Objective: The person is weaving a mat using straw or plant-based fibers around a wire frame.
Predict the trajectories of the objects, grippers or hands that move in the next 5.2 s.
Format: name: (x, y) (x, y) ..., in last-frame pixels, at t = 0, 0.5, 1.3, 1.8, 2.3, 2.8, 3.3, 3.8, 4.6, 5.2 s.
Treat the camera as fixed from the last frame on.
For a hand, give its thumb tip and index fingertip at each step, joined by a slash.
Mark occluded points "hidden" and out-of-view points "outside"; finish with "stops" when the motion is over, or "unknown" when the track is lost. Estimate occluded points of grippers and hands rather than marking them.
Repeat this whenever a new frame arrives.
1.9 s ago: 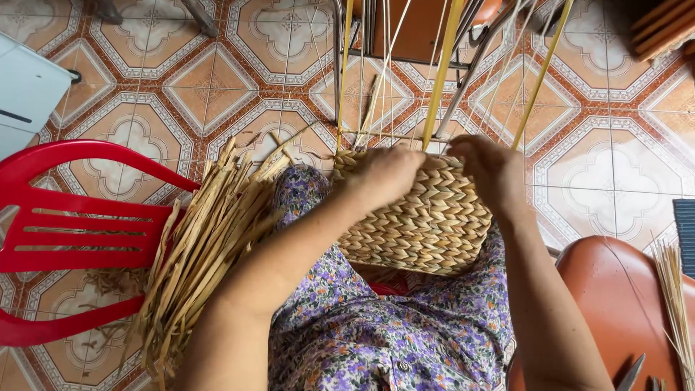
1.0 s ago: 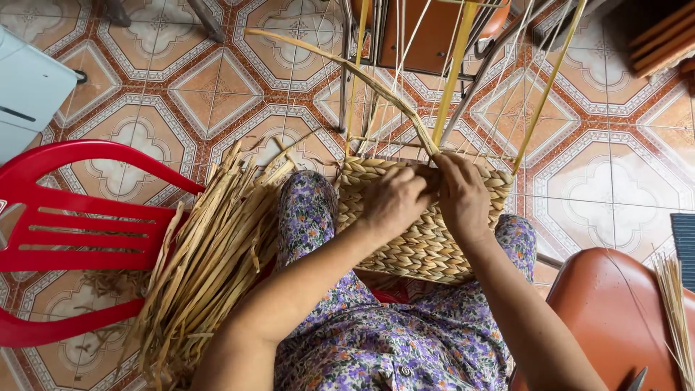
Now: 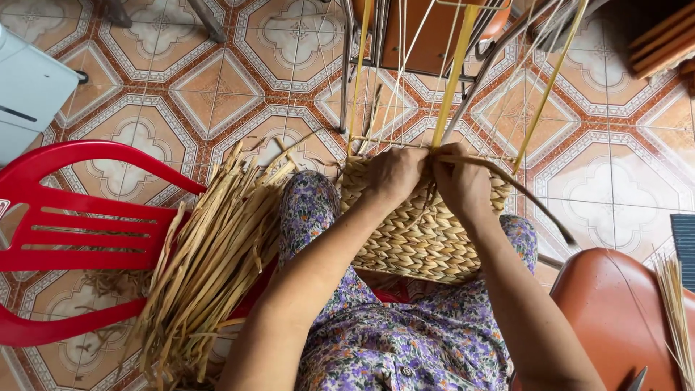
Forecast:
dried straw strand: (513, 182) (518, 158) (470, 156) (462, 154) hidden hidden hidden hidden hidden hidden
dried straw strand: hidden hidden (407, 163) (398, 168) (393, 168) (324, 168) (313, 189) (296, 163) (404, 181) (362, 223)
left hand: (418, 156)/(421, 165) (412, 150)/(410, 156) (394, 154)/(389, 164) (384, 164)/(381, 161) (379, 174)/(382, 174) (343, 195)/(339, 203) (419, 156)/(420, 162) (426, 178)/(409, 161) (410, 164)/(406, 153) (245, 166)/(248, 165)
right hand: (435, 160)/(439, 155) (447, 157)/(452, 155) (533, 169)/(530, 158) (528, 172)/(536, 161) (519, 172)/(521, 165) (516, 174)/(517, 165) (457, 167)/(453, 150) (422, 156)/(425, 150) (423, 158)/(417, 153) (432, 153)/(432, 148)

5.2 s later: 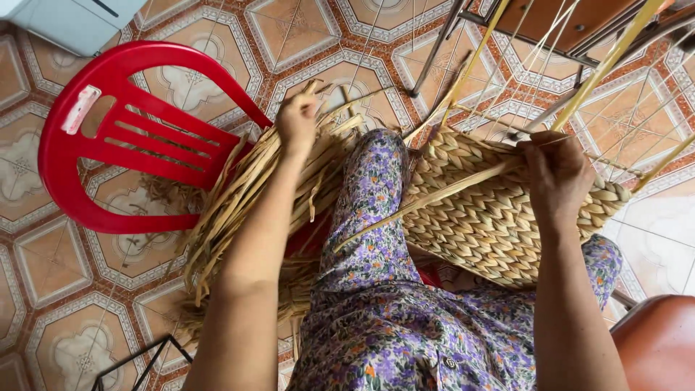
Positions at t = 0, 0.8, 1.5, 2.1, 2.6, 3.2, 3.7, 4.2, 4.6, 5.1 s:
dried straw strand: (426, 200) (438, 200) (460, 189) (383, 158) (360, 155) hidden hidden hidden hidden hidden
dried straw strand: (309, 92) (293, 16) (405, 132) (496, 120) (450, 37) (387, 128) (388, 134) (468, 104) (581, 54) (467, 152)
left hand: (313, 108)/(316, 108) (291, 36)/(300, 38) (520, 154)/(522, 142) (486, 182)/(497, 151) (522, 136)/(501, 124) (501, 151)/(506, 140) (474, 140)/(485, 127) (504, 147)/(494, 137) (504, 124)/(503, 124) (464, 136)/(462, 131)
right hand: (532, 145)/(534, 139) (536, 150)/(544, 143) (536, 171)/(541, 170) (546, 130)/(548, 131) (512, 137)/(515, 133) (511, 144)/(504, 135) (537, 131)/(534, 128) (497, 136)/(502, 132) (512, 136)/(509, 130) (497, 135)/(499, 132)

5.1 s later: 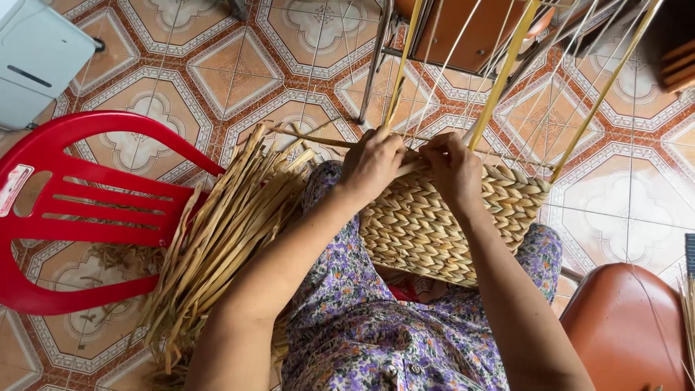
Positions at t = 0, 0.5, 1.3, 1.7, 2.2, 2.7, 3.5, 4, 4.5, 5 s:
dried straw strand: (407, 168) (392, 152) (418, 117) (401, 155) (329, 142) (415, 79) (363, 180) (294, 131) (357, 105) (400, 113)
left hand: (402, 155)/(399, 151) (394, 157)/(395, 150) (416, 149)/(414, 152) (388, 153)/(384, 146) (387, 140)/(391, 132) (397, 131)/(397, 122) (375, 142)/(367, 141) (372, 147)/(369, 143) (379, 165)/(375, 164) (382, 145)/(392, 137)
right hand: (428, 150)/(429, 147) (415, 155)/(416, 146) (417, 151)/(420, 142) (413, 147)/(415, 143) (401, 152)/(399, 142) (407, 140)/(412, 143) (406, 134)/(407, 135) (388, 152)/(390, 138) (393, 147)/(391, 140) (404, 173)/(388, 143)

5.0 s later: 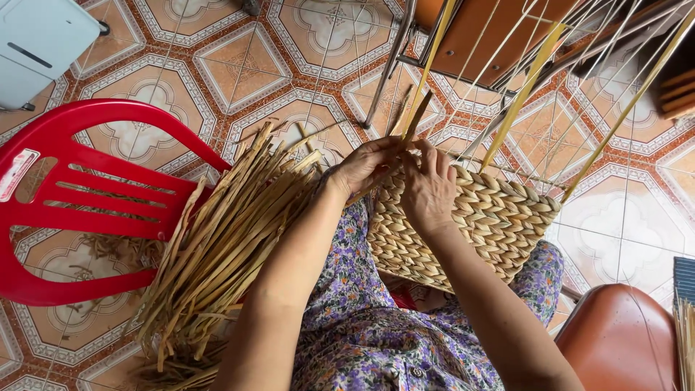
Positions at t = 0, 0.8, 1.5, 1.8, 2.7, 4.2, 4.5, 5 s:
dried straw strand: (416, 117) (393, 141) (350, 134) (339, 136) (353, 127) (342, 124) (392, 140) (410, 147)
left hand: (395, 148)/(406, 141) (375, 139)/(382, 140) (352, 132)/(351, 115) (386, 217)/(374, 224) (389, 150)/(400, 149) (394, 148)/(393, 160) (390, 148)/(397, 131) (397, 152)/(405, 146)
right hand: (417, 178)/(403, 147) (458, 190)/(444, 183) (415, 151)/(409, 137) (377, 145)/(395, 149) (415, 142)/(413, 140) (406, 164)/(413, 154) (423, 195)/(427, 184) (422, 148)/(421, 143)

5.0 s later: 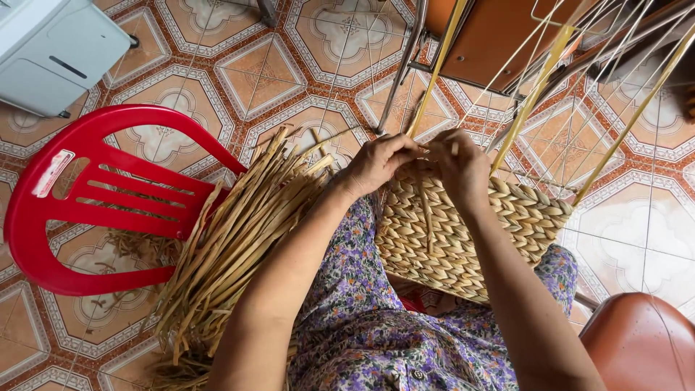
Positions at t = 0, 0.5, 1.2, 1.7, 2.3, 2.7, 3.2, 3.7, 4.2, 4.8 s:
dried straw strand: (421, 150) (448, 161) (450, 157) hidden hidden hidden hidden hidden hidden hidden
left hand: (408, 155)/(416, 148) (426, 155)/(432, 149) (435, 161)/(438, 157) (437, 148)/(436, 153) (438, 147)/(428, 136) (445, 155)/(447, 152) (445, 147)/(447, 149) (458, 153)/(460, 156) (452, 153)/(448, 145) (454, 149)/(446, 147)
right hand: (433, 151)/(432, 146) (455, 169)/(467, 157) (462, 158)/(459, 149) (449, 162)/(453, 152) (472, 179)/(487, 176) (458, 196)/(449, 184) (458, 156)/(458, 155) (479, 173)/(492, 174) (476, 211)/(472, 195) (480, 201)/(494, 184)

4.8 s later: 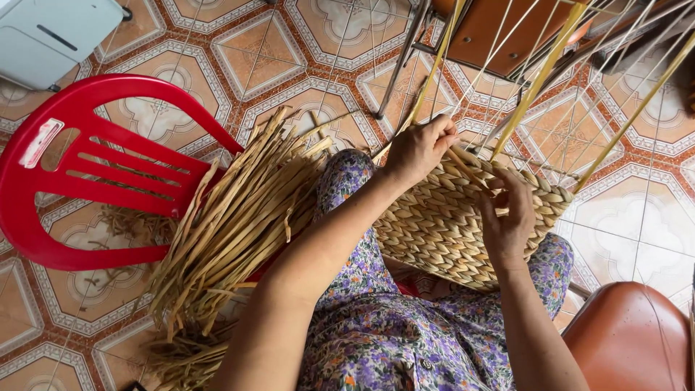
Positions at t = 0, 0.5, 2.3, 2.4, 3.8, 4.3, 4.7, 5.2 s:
dried straw strand: hidden hidden hidden hidden (564, 245) (506, 222) (484, 186) (474, 173)
left hand: (457, 138)/(449, 136) (327, 144)/(329, 137) (445, 148)/(446, 137) (453, 146)/(454, 137) (460, 149)/(459, 144) (466, 146)/(474, 145) (464, 142)/(460, 134) (471, 143)/(466, 140)

